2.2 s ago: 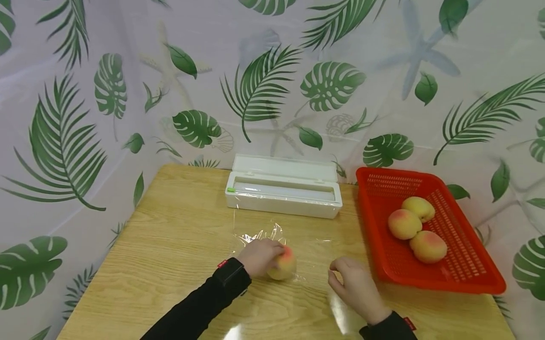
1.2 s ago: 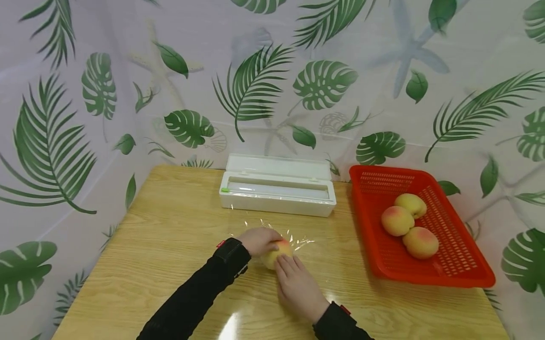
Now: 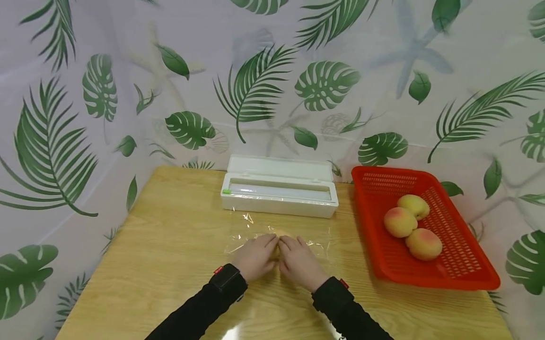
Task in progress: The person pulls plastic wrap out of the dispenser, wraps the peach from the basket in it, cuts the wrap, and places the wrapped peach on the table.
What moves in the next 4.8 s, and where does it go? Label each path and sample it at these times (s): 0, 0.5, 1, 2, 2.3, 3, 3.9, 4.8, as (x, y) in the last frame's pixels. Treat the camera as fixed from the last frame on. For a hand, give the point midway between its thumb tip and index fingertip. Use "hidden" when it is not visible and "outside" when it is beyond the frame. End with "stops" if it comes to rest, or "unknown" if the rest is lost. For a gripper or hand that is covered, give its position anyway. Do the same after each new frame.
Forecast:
yellow-pink peach: (278, 246) (279, 245) (279, 245) (281, 243) (278, 243) (274, 237) (274, 227) (277, 227)
left hand: (285, 242) (286, 241) (285, 243) (290, 241) (289, 238) (284, 232) (286, 221) (286, 220)
right hand: (287, 243) (310, 241) (325, 248) (303, 237) (290, 237) (285, 236) (286, 225) (283, 222)

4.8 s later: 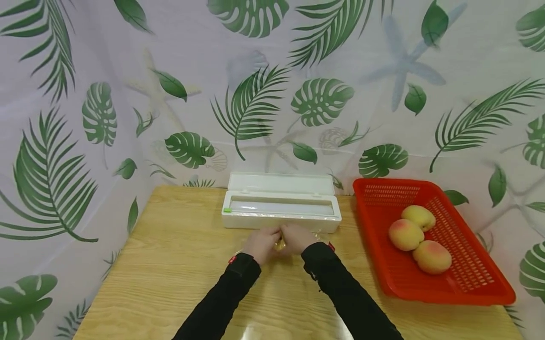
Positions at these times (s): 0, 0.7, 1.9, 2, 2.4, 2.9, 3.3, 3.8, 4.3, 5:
left hand: (288, 235) (287, 230) (287, 232) (286, 233) (286, 234) (257, 221) (253, 233) (249, 232) (247, 233) (243, 219)
right hand: (286, 238) (291, 234) (293, 235) (293, 236) (293, 236) (322, 221) (331, 226) (335, 227) (341, 226) (342, 223)

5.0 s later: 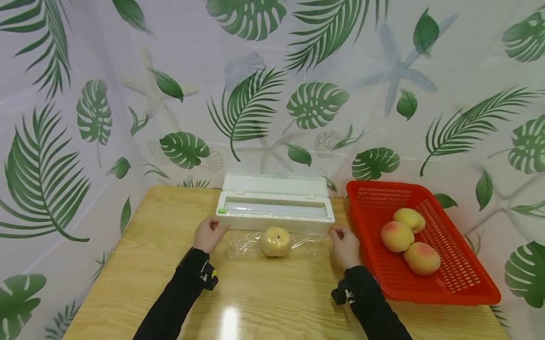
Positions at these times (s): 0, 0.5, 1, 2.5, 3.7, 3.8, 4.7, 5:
left hand: (238, 220) (243, 209) (243, 211) (235, 205) (238, 206) stops
right hand: (335, 224) (323, 221) (309, 215) (236, 214) (236, 211) (236, 210) (257, 211) (269, 213)

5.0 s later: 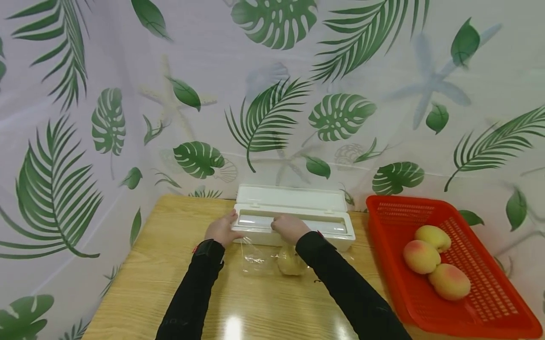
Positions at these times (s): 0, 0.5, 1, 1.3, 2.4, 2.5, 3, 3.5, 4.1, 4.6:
right hand: (285, 226) (299, 226) (301, 227) (308, 229) (342, 230) (343, 230) (346, 230) (343, 225) (347, 230) (351, 224)

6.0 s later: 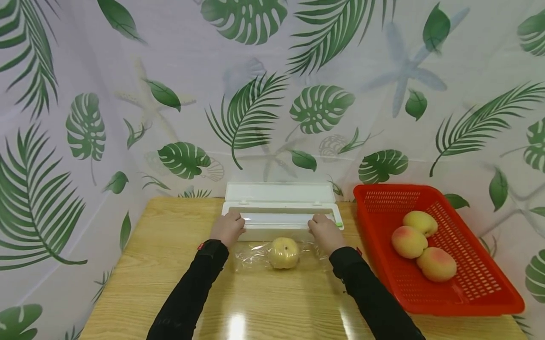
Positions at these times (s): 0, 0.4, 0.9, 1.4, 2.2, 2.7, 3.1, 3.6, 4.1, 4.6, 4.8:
yellow-pink peach: (284, 253) (284, 253) (284, 253) (284, 253) (282, 256) (283, 264) (286, 268) (286, 269) (281, 267) (284, 246) (285, 246)
sheet of clear plastic wrap: (283, 249) (283, 250) (282, 253) (276, 254) (279, 256) (285, 262) (289, 265) (294, 267) (289, 261) (286, 244) (286, 248)
left hand: (254, 225) (254, 230) (254, 237) (253, 241) (257, 228) (292, 248) (294, 252) (293, 261) (292, 253) (290, 236) (288, 238)
right hand: (316, 226) (317, 226) (319, 232) (291, 232) (293, 246) (299, 258) (306, 257) (330, 255) (340, 266) (313, 256) (307, 254)

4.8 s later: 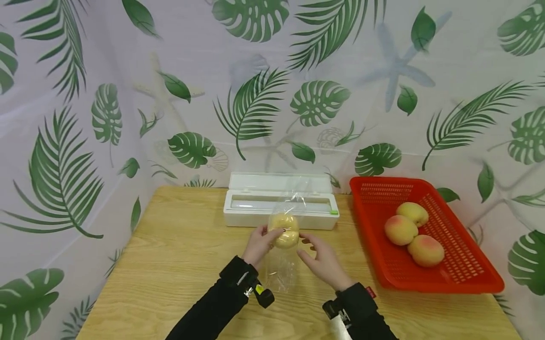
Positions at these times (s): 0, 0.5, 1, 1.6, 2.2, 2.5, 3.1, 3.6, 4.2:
yellow-pink peach: (284, 230) (286, 232) (279, 236) (256, 222) (257, 226) (257, 226) (256, 229) (258, 232) (265, 233)
sheet of clear plastic wrap: (284, 232) (287, 233) (278, 233) (260, 221) (260, 224) (259, 225) (259, 228) stops
left hand: (287, 223) (290, 226) (287, 230) (266, 218) (269, 223) (266, 223) (268, 226) (270, 228) (276, 229)
right hand: (304, 236) (303, 230) (305, 231) (322, 215) (314, 224) (317, 224) (309, 227) (313, 229) (299, 236)

